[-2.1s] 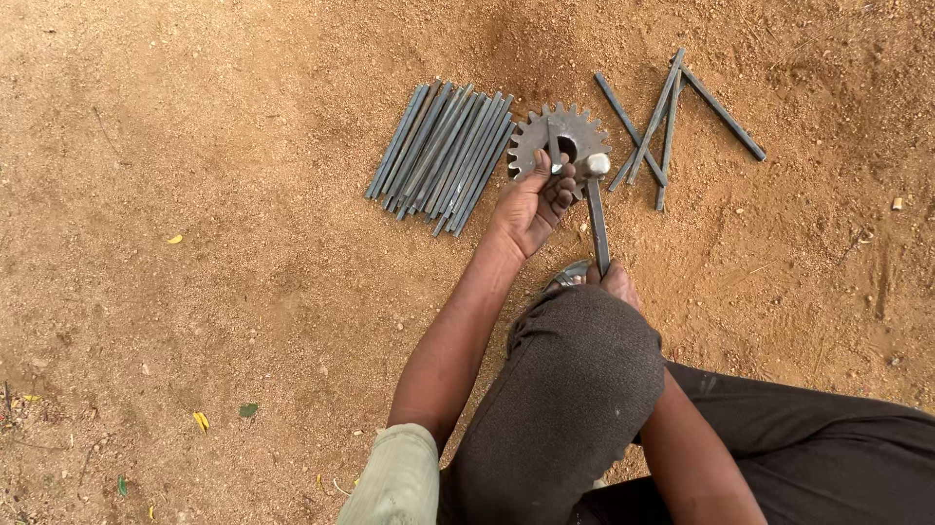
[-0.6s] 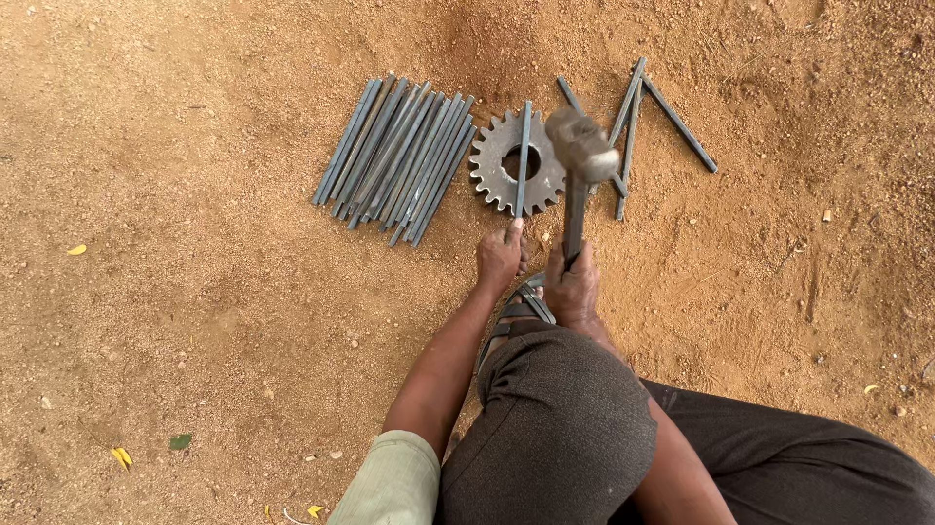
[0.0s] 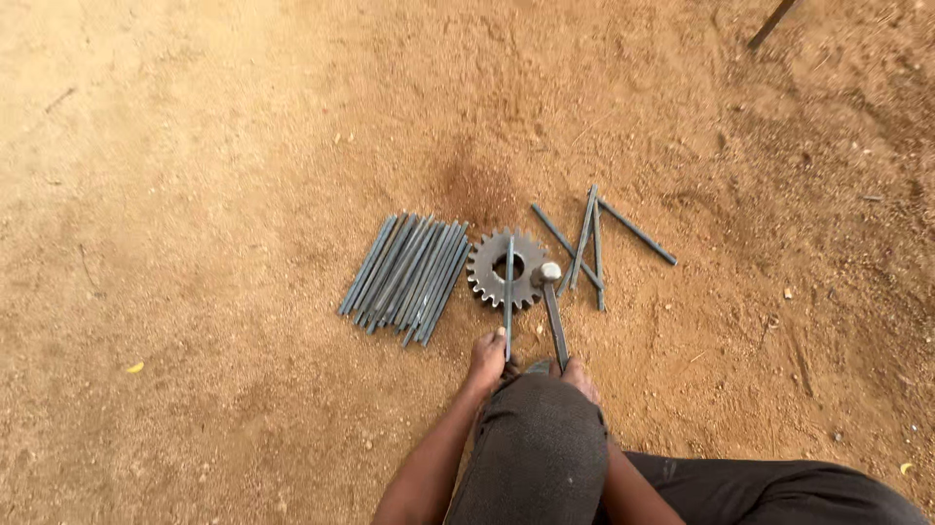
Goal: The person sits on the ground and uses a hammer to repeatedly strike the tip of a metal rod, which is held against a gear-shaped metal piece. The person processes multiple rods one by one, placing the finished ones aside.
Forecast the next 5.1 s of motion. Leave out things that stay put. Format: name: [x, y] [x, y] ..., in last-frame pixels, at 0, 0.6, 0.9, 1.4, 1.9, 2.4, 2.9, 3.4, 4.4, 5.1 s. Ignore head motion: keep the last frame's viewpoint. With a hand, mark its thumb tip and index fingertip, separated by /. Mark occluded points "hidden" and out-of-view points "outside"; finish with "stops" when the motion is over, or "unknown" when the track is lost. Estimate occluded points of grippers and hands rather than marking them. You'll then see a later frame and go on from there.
square metal rod: [508, 298] [522, 285] [525, 283] [520, 292] [515, 267] [511, 263] [511, 263] [510, 262] [503, 262] [570, 227]
left hand: [500, 333]/[512, 344] [516, 301]/[533, 303] [521, 297]/[541, 297] [520, 305]/[538, 302] [507, 276]/[533, 274] [504, 272]/[529, 272] [503, 271]/[520, 274] [499, 270]/[520, 274] [494, 270]/[514, 272] [574, 299]/[557, 275]
right hand: [551, 367]/[563, 378] [545, 367]/[548, 383] [550, 363]/[542, 382] [565, 347]/[543, 363] [571, 355]/[541, 362] [565, 352]/[549, 359] [561, 350]/[562, 357] [550, 353]/[561, 352] [539, 359]/[563, 351] [533, 364]/[555, 361]

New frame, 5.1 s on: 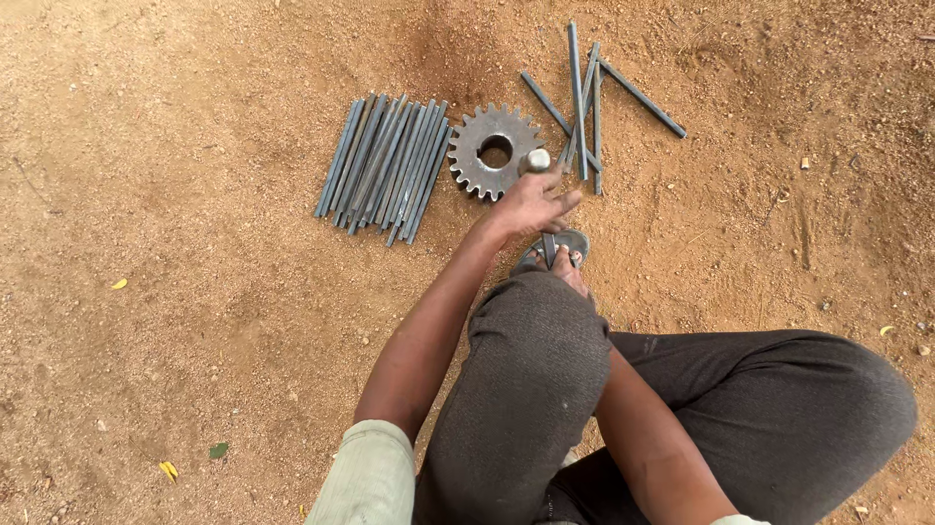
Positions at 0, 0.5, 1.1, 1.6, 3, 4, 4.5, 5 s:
hammer: [542, 197] [522, 199] [548, 193] [570, 224] [527, 290] [542, 297] [544, 259] [502, 234]
square metal rod: [579, 101] [541, 96] stops
square metal rod: hidden hidden hidden hidden [468, 193] [466, 218] [482, 218] [482, 245]
left hand: [580, 188]/[561, 162] [345, 182]/[323, 144] [402, 227]/[379, 223] [406, 247]/[401, 238] [457, 220]/[484, 219] [466, 277]/[483, 284] [482, 276]/[496, 302] [481, 284]/[491, 313]
right hand: [533, 262]/[556, 258] [525, 246]/[539, 243] [590, 210]/[600, 202] [601, 248]/[620, 240] [533, 319]/[549, 305] [538, 320]/[549, 319] [529, 290]/[540, 293] [503, 255]/[516, 254]

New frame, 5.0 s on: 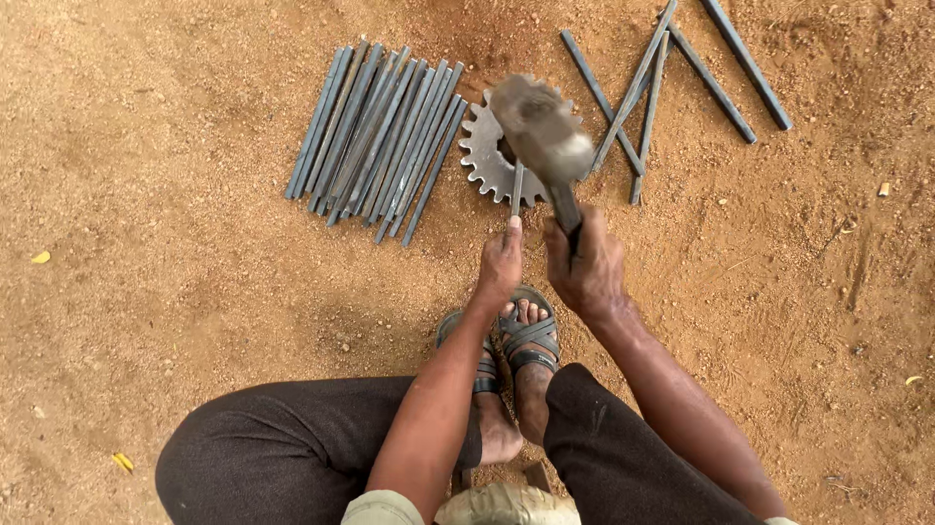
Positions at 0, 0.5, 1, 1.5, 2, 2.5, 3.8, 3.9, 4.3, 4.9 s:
hammer: [560, 187] [568, 192] [577, 209] [577, 212] [579, 214] [555, 188] [575, 228] [576, 227] [576, 231] [569, 224]
square metal rod: [519, 169] [519, 150] [531, 159] [530, 143] [521, 191] [521, 179] [541, 152] [541, 153] [534, 153] [530, 167]
left hand: [510, 220]/[518, 255] [510, 233]/[522, 258] [522, 197]/[554, 193] [509, 160]/[553, 162] [531, 248]/[530, 278] [514, 235]/[521, 273] [523, 162]/[564, 171] [527, 166]/[564, 171] [519, 174]/[561, 168] [531, 245]/[541, 251]
right hand: [557, 218]/[572, 216] [570, 229]/[582, 237] [575, 239]/[586, 248] [570, 245]/[585, 254] [569, 243]/[577, 249] [558, 216]/[570, 225] [561, 247]/[580, 251] [561, 248]/[580, 251] [561, 248]/[579, 255] [563, 252]/[572, 263]

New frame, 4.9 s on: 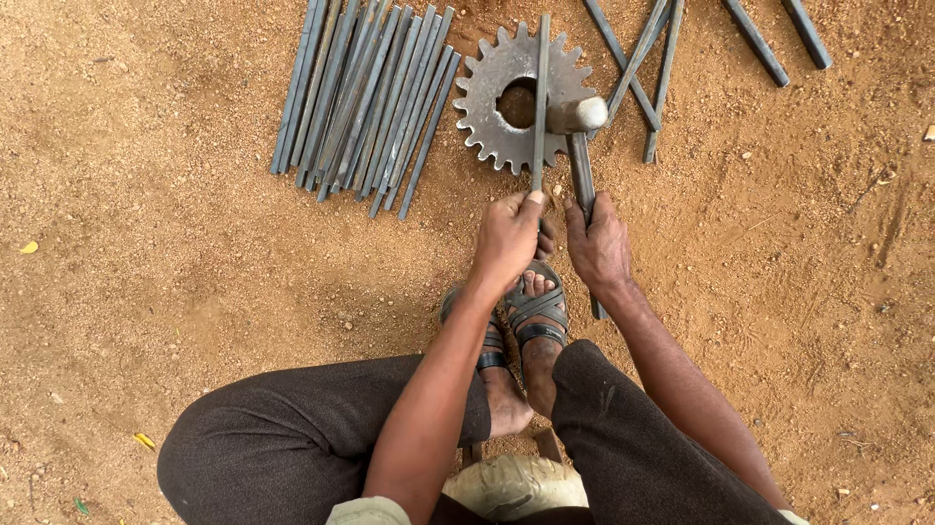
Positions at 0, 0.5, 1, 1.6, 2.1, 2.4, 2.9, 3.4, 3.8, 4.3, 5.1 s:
hammer: [581, 172] [613, 180] [574, 147] [589, 166] [589, 164] [591, 164] [585, 170] [588, 178] [582, 178] stops
square metal rod: [541, 105] [548, 74] [533, 119] [540, 138] [554, 90] [557, 90] [704, 40] [753, 44] stops
square metal rod: [430, 136] [430, 136] [430, 136] [430, 136] [430, 136] [430, 136] [430, 136] [439, 125] [447, 130] [545, 155] [554, 99]
left hand: [538, 199]/[549, 205] [528, 166]/[532, 191] [516, 200]/[522, 231] [525, 202]/[561, 189] [518, 127]/[575, 114] [522, 125]/[571, 114] [676, 215]/[651, 164] [424, 197]/[407, 188] [435, 220]/[437, 209] [530, 220]/[542, 208] [515, 129]/[560, 115]
right hand: [573, 204]/[584, 216] [580, 197]/[594, 200] [565, 173]/[582, 184] [584, 196]/[595, 209] [577, 202]/[598, 206] [575, 201]/[595, 204] [573, 216]/[575, 212] [579, 209]/[592, 219] [576, 208]/[587, 219] stops

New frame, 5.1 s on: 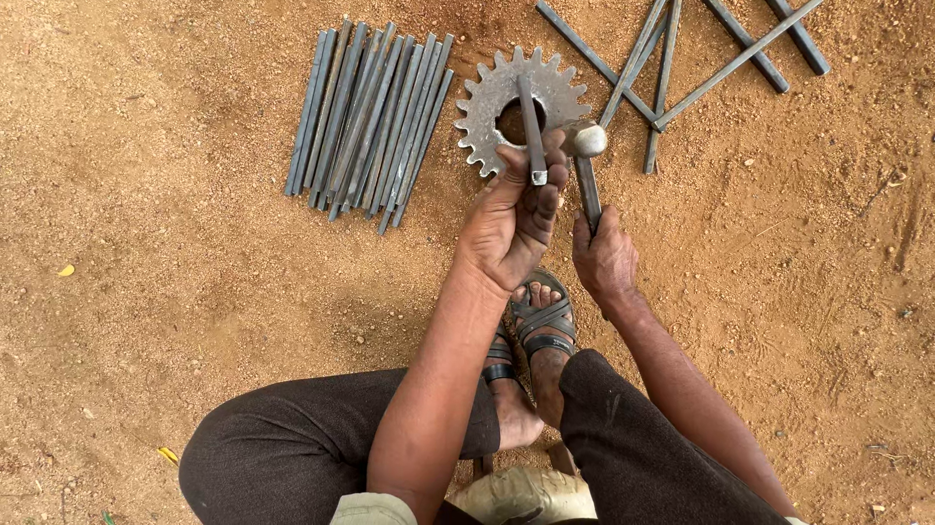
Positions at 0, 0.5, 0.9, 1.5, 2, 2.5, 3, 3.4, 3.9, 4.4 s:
hammer: [587, 187] [585, 193] [598, 198] [594, 176] [577, 167] [595, 174] [586, 172] stops
square metal rod: [532, 128] [525, 137] [515, 101] [519, 106] [520, 125] [515, 144] [517, 133] [513, 120] [509, 120] [518, 134]
left hand: [510, 153]/[554, 137] [514, 201]/[535, 213] [519, 186]/[532, 215] [519, 193]/[529, 226] [522, 208]/[529, 243] [510, 217]/[536, 233] [508, 166]/[549, 157] [496, 148]/[545, 139] [496, 145]/[544, 138] [527, 200]/[548, 201]
right hand: [581, 216]/[596, 226] [580, 221]/[592, 232] [576, 226]/[591, 229] [566, 189]/[578, 192] [556, 180]/[570, 187] [584, 199]/[596, 210] stops

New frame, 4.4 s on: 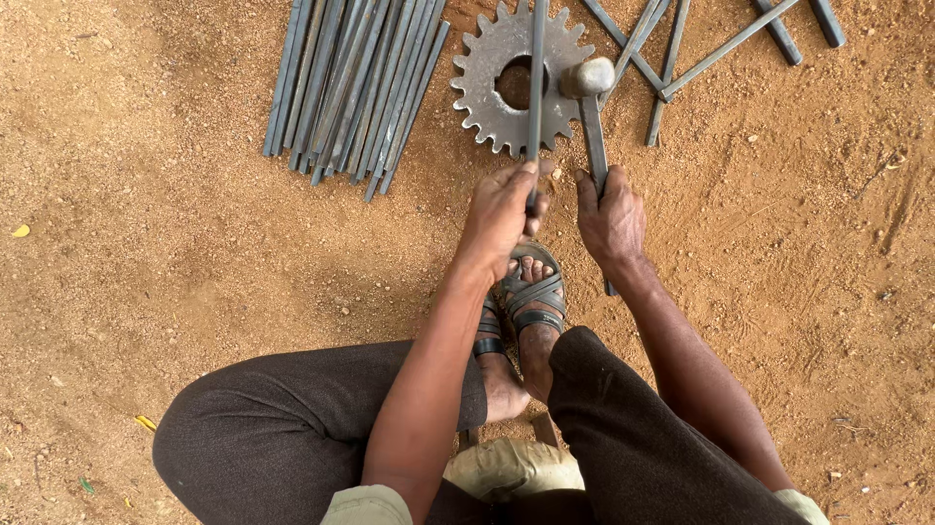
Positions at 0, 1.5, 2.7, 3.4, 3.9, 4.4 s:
hammer: [595, 139] [564, 131] [599, 129] [599, 126] [602, 124] [613, 108]
square metal rod: [536, 95] [513, 110] [547, 58] [553, 39] [540, 30] [542, 30]
left hand: [533, 170]/[554, 172] [509, 194]/[509, 234] [527, 107]/[567, 98] [527, 75]/[580, 67] [519, 135]/[537, 149] [548, 152]/[543, 184]
right hand: [583, 174]/[597, 188] [556, 149]/[571, 160] [589, 165]/[604, 177] [589, 162]/[603, 173] [596, 160]/[606, 173] [603, 153]/[615, 167]

